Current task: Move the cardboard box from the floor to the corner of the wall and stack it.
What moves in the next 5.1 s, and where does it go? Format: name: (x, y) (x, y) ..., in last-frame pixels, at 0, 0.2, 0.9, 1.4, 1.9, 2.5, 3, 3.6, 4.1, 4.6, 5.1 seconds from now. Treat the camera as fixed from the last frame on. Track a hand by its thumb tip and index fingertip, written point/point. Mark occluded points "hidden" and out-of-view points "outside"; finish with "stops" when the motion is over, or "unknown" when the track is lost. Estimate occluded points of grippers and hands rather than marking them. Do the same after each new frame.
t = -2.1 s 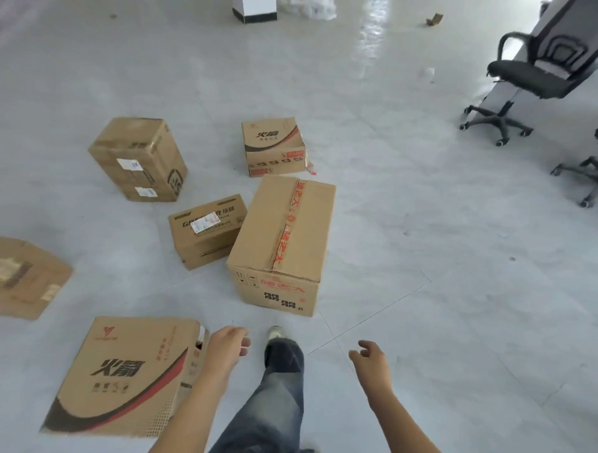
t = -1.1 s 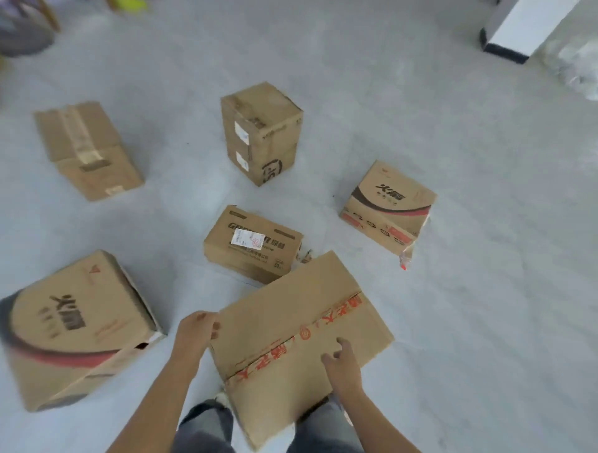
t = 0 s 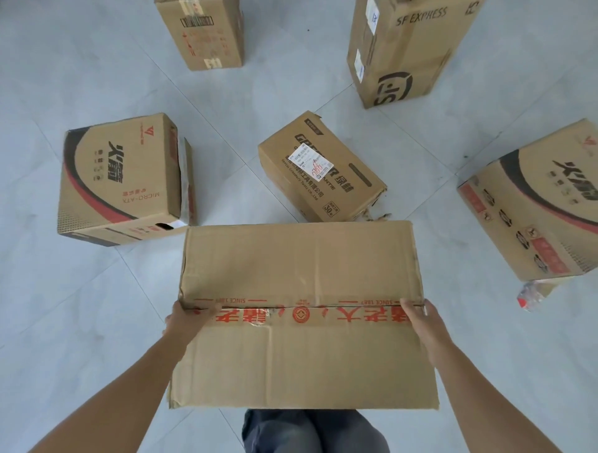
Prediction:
closed cardboard box with red-lettered tape: (302, 315) (302, 326) (189, 283) outside hidden outside outside outside outside outside outside
left hand: (226, 301)/(195, 306) (207, 309)/(187, 320) outside unknown
right hand: (401, 297)/(418, 298) (411, 300)/(415, 308) (346, 101)/(396, 130) unknown

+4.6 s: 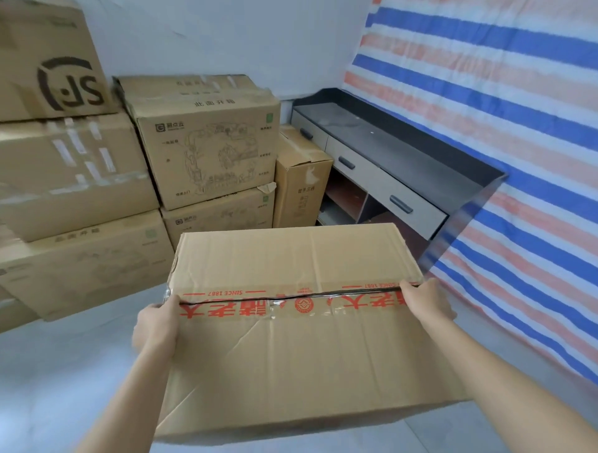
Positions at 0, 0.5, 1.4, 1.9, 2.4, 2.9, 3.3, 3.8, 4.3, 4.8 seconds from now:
closed cardboard box with red-lettered tape: (301, 329) (320, 256) (307, 218) (307, 224) (310, 220) (308, 223) (308, 223) (308, 223) (308, 223) hidden
left hand: (172, 297)/(176, 318) (231, 217)/(232, 233) (248, 204)/(248, 211) (269, 218)/(263, 224) (282, 220)/(271, 228) (288, 182)/(289, 187) (311, 163)/(313, 168) (355, 173)/(357, 179) (470, 257)/(469, 260) (571, 343)/(566, 348)
right hand: (404, 282)/(419, 290) (388, 217)/(402, 220) (339, 185)/(352, 189) (331, 198)/(343, 202) (330, 207)/(335, 204) (329, 179)/(330, 184) (348, 172)/(347, 174) (401, 187)/(402, 188) (511, 302)/(513, 305) (572, 426)/(575, 435)

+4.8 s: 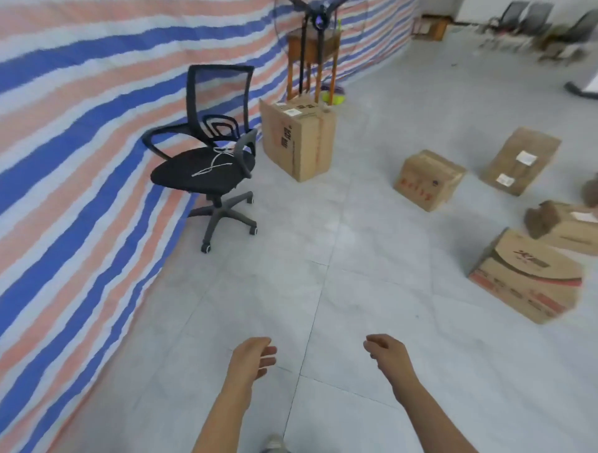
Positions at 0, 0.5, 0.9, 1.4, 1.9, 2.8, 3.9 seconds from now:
left hand: (267, 342)/(272, 345) (318, 314)/(322, 318) (365, 234)/(368, 237) (334, 180)/(336, 185) (320, 150)/(322, 155) (286, 85)/(287, 87) (271, 94)/(269, 97)
right hand: (365, 345)/(363, 339) (400, 364)/(402, 359) (434, 257)/(434, 256) (390, 192)/(390, 195) (358, 153)/(358, 155) (320, 90)/(320, 92) (306, 89)/(308, 92)

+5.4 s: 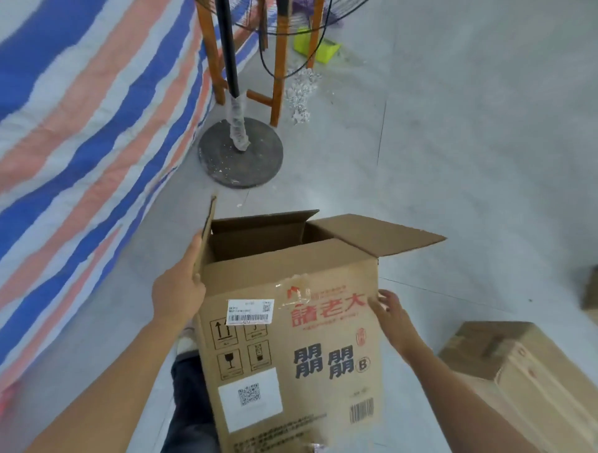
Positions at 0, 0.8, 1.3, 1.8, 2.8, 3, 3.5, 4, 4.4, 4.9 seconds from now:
cardboard box with loose flaps and white labels: (294, 336) (278, 367) (280, 379) (302, 388) outside outside outside outside outside outside
left hand: (197, 268)/(189, 227) (175, 401)/(167, 367) (167, 409)/(154, 441) (168, 399)/(163, 399) unknown
right hand: (367, 297)/(376, 290) (434, 333)/(430, 319) (400, 416)/(404, 419) outside (288, 443)/outside outside unknown

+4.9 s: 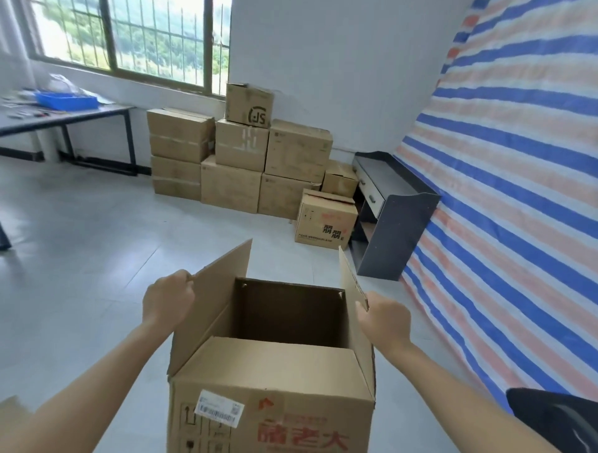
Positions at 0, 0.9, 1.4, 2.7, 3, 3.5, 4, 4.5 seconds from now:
cardboard box with loose flaps and white labels: (276, 364) (327, 218) (330, 184) (341, 135) (350, 134) (357, 149) (349, 148) (341, 153)
left hand: (182, 279)/(185, 280) (276, 165)/(274, 166) (290, 148)/(288, 150) (318, 113)/(317, 113) (329, 114)/(327, 115) (357, 145)/(352, 144) (347, 142)/(338, 140) (350, 157)/(343, 154)
right hand: (352, 317)/(361, 318) (362, 194)/(363, 206) (356, 163)/(356, 175) (358, 127)/(359, 132) (363, 123)/(364, 130) (375, 145)/(376, 148) (372, 140)/(370, 141) (371, 142)/(367, 142)

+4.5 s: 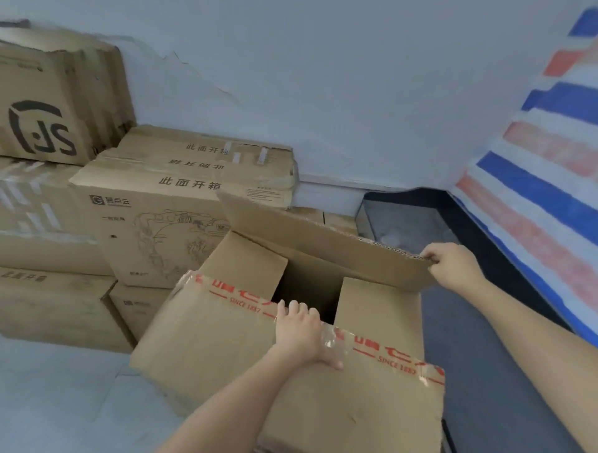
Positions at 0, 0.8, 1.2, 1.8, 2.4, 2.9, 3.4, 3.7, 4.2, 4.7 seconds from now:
cardboard box with loose flaps and white labels: (299, 332) (306, 331) (313, 332) (338, 348) (235, 358) hidden hidden hidden hidden hidden
left hand: (344, 364)/(311, 317) (208, 324)/(166, 334) (221, 338)/(180, 347) (160, 382)/(130, 375) outside unknown
right hand: (438, 267)/(416, 261) (375, 331)/(385, 311) (380, 322)/(388, 304) (312, 316)/(313, 288) outside outside unknown

